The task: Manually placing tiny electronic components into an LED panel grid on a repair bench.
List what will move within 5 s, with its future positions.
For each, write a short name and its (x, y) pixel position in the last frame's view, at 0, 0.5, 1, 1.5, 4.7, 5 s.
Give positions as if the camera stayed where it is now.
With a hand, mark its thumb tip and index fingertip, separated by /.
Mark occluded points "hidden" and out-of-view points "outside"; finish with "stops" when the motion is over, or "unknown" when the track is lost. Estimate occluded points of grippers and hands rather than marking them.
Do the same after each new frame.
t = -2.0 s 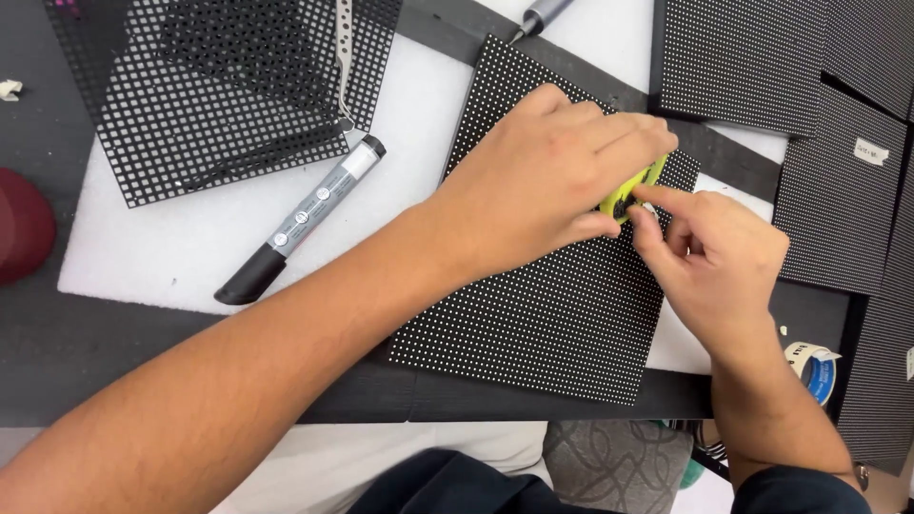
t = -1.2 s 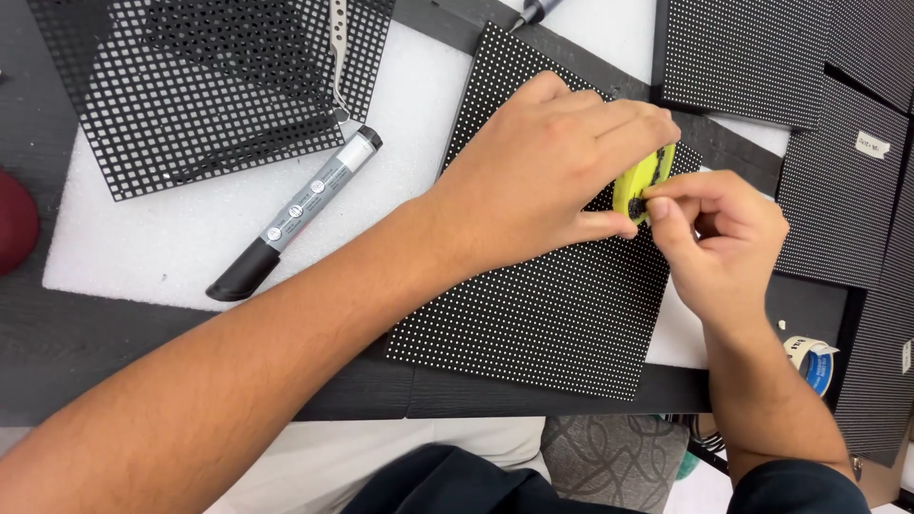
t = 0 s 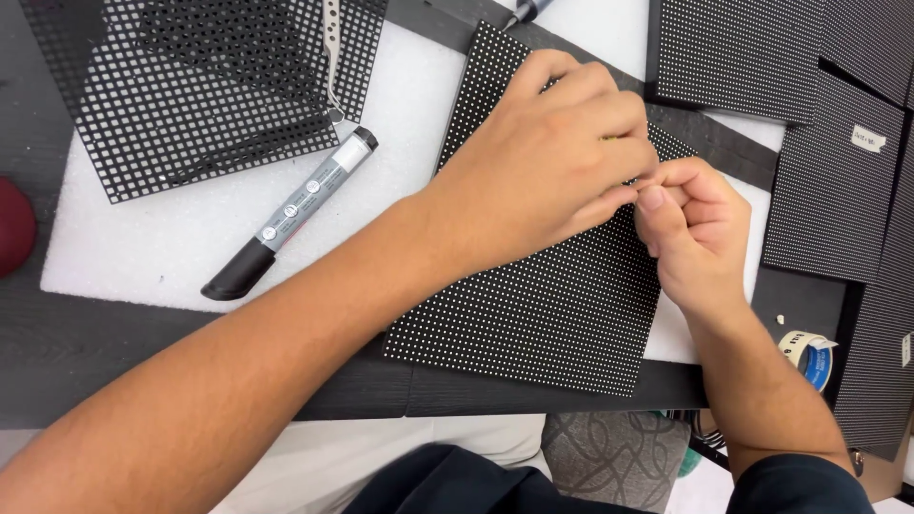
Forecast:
left hand: (641, 186)/(627, 170) (634, 134)/(621, 160) (627, 152)/(623, 144) (630, 172)/(625, 160) (570, 387)/(588, 388) (570, 384)/(590, 383)
right hand: (648, 188)/(640, 192) (650, 179)/(636, 177) (637, 185)/(645, 165) (660, 186)/(645, 181) unknown

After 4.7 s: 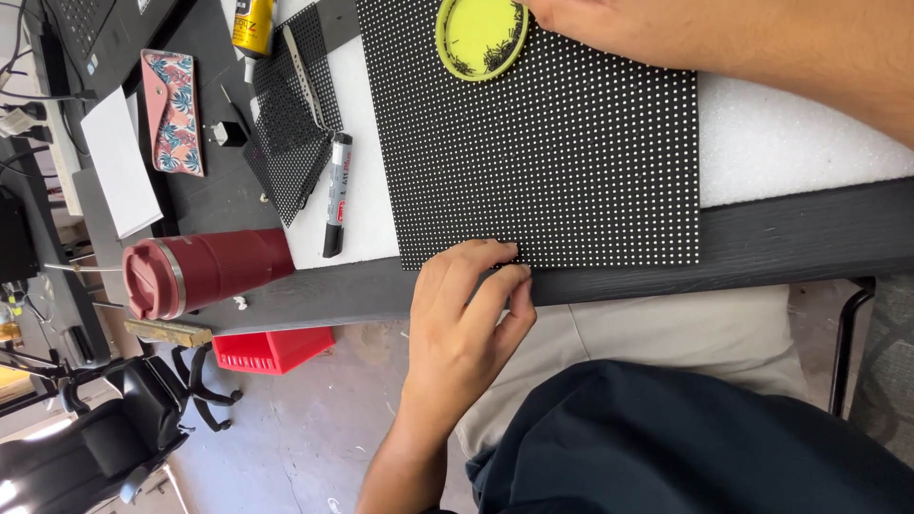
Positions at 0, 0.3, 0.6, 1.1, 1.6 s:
left hand: (516, 273)/(524, 272) (516, 271)/(526, 267) (511, 270)/(521, 265) (444, 88)/(444, 71) (485, 65)/(490, 47)

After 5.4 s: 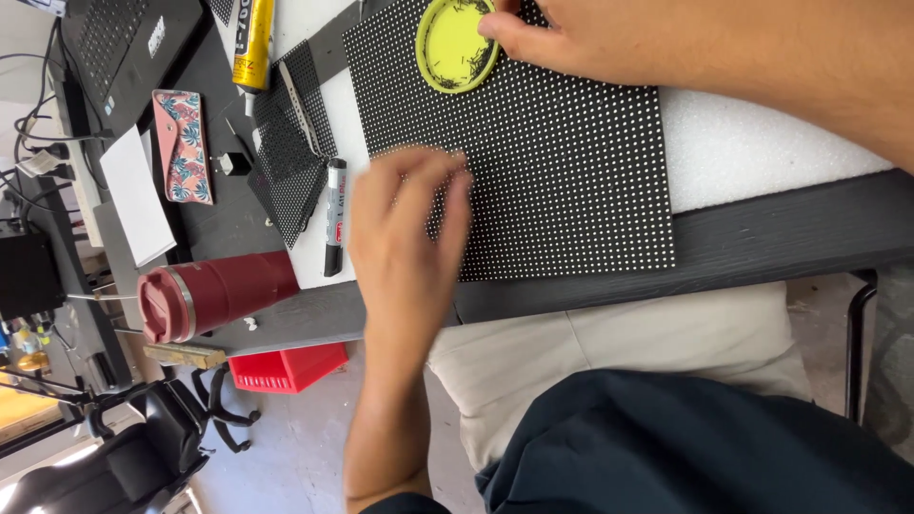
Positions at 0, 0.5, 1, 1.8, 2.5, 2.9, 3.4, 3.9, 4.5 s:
left hand: (456, 171)/(459, 158) (459, 56)/(468, 40) (473, 72)/(471, 61) (436, 63)/(434, 68) (439, 83)/(443, 85) (516, 195)/(522, 193) (579, 261)/(573, 269) (588, 263)/(583, 271) (587, 265)/(585, 268)

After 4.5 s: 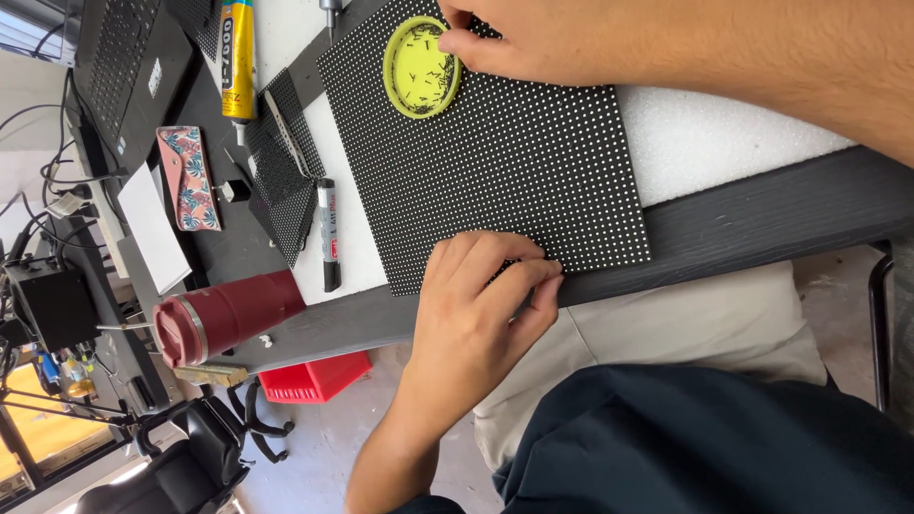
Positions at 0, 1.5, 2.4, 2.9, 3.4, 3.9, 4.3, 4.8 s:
left hand: (554, 269)/(550, 273) (487, 232)/(499, 220) (413, 67)/(396, 81) (412, 74)/(400, 84) (418, 79)/(404, 81) (496, 189)/(488, 195) (576, 257)/(572, 272) (592, 258)/(586, 269)
right hand: (440, 47)/(472, 46) (444, 55)/(474, 40) (444, 52)/(472, 31) (447, 53)/(474, 27) (448, 51)/(472, 33) stops

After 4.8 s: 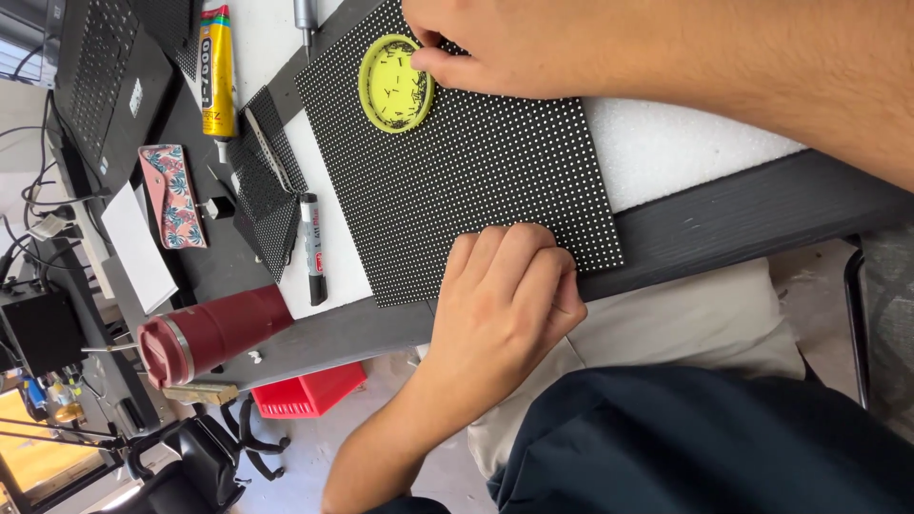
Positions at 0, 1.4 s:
left hand: (561, 261)/(555, 273) (557, 263)/(549, 290)

